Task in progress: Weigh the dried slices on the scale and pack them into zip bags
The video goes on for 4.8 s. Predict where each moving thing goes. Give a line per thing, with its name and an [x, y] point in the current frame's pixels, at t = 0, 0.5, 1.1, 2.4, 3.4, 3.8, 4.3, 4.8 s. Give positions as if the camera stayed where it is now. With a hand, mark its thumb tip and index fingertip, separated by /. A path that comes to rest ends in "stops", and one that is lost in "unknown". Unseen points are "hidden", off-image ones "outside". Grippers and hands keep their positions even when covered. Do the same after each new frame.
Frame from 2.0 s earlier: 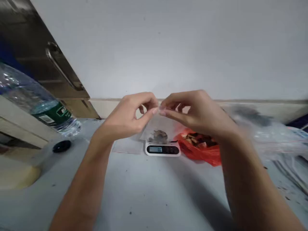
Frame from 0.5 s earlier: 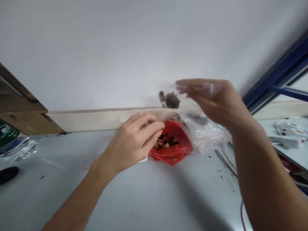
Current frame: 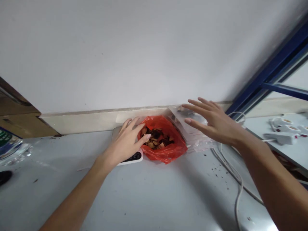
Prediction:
clear zip bag with red seal: hidden hidden hidden [99, 160] [101, 147] [102, 147] [104, 147] [105, 149]
handful of dried slices: hidden hidden [146, 138] [120, 139] [117, 142] stops
left hand: [149, 135]/[146, 128] [143, 139]/[142, 127] [128, 140]/[131, 127] [92, 173]/[99, 158] [91, 152]/[101, 147] [93, 153]/[103, 146] [92, 154]/[105, 147] [91, 156]/[105, 149]
right hand: [182, 120]/[177, 108] [157, 144]/[152, 142] [151, 144]/[145, 143] [127, 139]/[118, 140] [157, 142]/[154, 141] [156, 141]/[154, 142] [155, 138]/[154, 141] [134, 136]/[128, 139]

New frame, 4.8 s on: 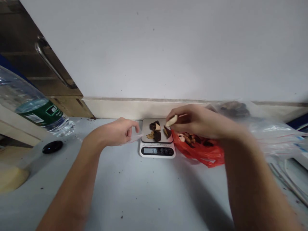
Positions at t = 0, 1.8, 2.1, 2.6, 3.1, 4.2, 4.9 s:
clear zip bag with red seal: [134, 136] [134, 132] [135, 126] [148, 126] [141, 131] [138, 131] [129, 131]
handful of dried slices: [157, 132] [157, 132] [157, 132] [157, 130] [157, 129] [155, 125] [150, 127]
pale dried slice: [172, 121] [163, 130] hidden hidden hidden hidden hidden
left hand: [125, 141]/[136, 136] [129, 135]/[136, 131] [139, 121]/[136, 112] [156, 147]/[154, 104] [143, 144]/[146, 121] [148, 143]/[148, 125] [137, 137]/[136, 121]

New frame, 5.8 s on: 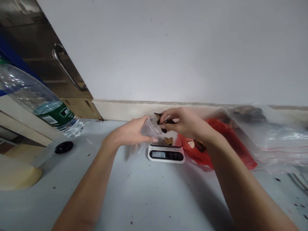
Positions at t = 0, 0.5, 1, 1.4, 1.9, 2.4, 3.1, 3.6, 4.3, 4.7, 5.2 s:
clear zip bag with red seal: [147, 133] [144, 133] [145, 136] [147, 137] [147, 130] [161, 127] [168, 128] [169, 140] [156, 133] [156, 132] [212, 128]
handful of dried slices: [164, 122] [135, 145] [131, 149] [131, 149] [139, 145] [163, 136] [167, 137] [173, 149] [155, 142] [154, 140] [202, 127]
left hand: [159, 140]/[154, 127] [156, 140]/[155, 120] [154, 144]/[155, 126] [154, 147]/[154, 126] [155, 137]/[154, 114] [154, 121]/[156, 109] [156, 113]/[153, 120] [164, 119]/[165, 125] [146, 115]/[142, 122] [153, 111]/[153, 120] [213, 121]/[223, 131]
right hand: [162, 126]/[160, 127] [167, 121]/[159, 120] [171, 138]/[166, 134] [171, 135]/[168, 135] [162, 131]/[161, 131] [158, 117]/[178, 123] [166, 118]/[169, 117] [168, 124]/[179, 132] [183, 121]/[180, 125] [180, 127]/[172, 127] unknown

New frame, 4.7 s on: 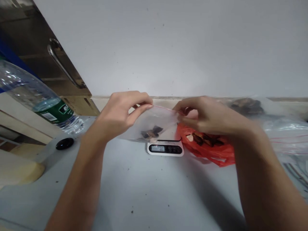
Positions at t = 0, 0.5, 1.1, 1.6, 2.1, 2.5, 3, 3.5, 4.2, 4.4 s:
clear zip bag with red seal: [153, 124] [209, 120] [274, 115] [282, 120] [284, 125] [284, 125] [252, 130] [263, 129] [280, 131] [280, 131]
red plastic bag: [207, 144] [207, 144] [207, 144] [207, 144] [207, 144] [211, 142] [209, 141] [208, 137] [204, 129] [210, 132]
handful of dried slices: [152, 133] [199, 119] [251, 105] [260, 109] [261, 110] [238, 118] [223, 123] [231, 118] [230, 124] [230, 125]
left hand: [150, 105]/[151, 113] [209, 111]/[218, 120] [245, 140]/[236, 127] [267, 143]/[257, 130] [219, 119]/[217, 124] [194, 133]/[193, 138] [211, 123]/[212, 115] [223, 115]/[220, 113] [217, 114]/[211, 110] [216, 153]/[210, 151]

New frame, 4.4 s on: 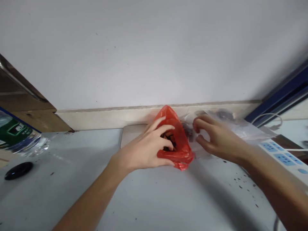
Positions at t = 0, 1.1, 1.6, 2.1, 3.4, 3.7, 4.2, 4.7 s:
clear zip bag with red seal: [197, 135] [197, 135] [197, 135] [197, 135] [161, 124] [138, 123] [126, 134] [129, 142]
handful of dried slices: [188, 130] hidden hidden hidden [146, 128] [128, 126] [117, 137] hidden
left hand: [174, 159]/[170, 157] [125, 152]/[131, 140] [127, 153]/[133, 141] [137, 154]/[144, 142] [147, 107]/[141, 117] [127, 104]/[118, 115] [119, 117]/[113, 105] [135, 146]/[133, 156]

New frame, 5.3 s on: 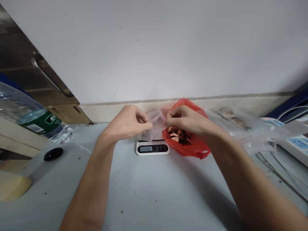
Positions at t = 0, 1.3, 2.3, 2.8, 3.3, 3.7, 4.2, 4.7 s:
clear zip bag with dried slices: [239, 125] [239, 125] [239, 125] [239, 125] [239, 125] [239, 125] [185, 115] [166, 126]
clear zip bag with red seal: [152, 126] [191, 106] [111, 136] [118, 143] [138, 148] stops
left hand: [146, 127]/[147, 135] [182, 99]/[176, 98] [115, 126]/[116, 127] [127, 131]/[132, 126] [180, 127]/[189, 133] [180, 124]/[189, 128] [185, 91]/[175, 100] [154, 103]/[148, 99]
right hand: [163, 126]/[174, 127] [201, 116]/[194, 107] [119, 146]/[116, 150] [145, 127]/[142, 129] [215, 124]/[215, 120] [220, 110]/[214, 105] [198, 95]/[198, 82] [175, 125]/[187, 130]

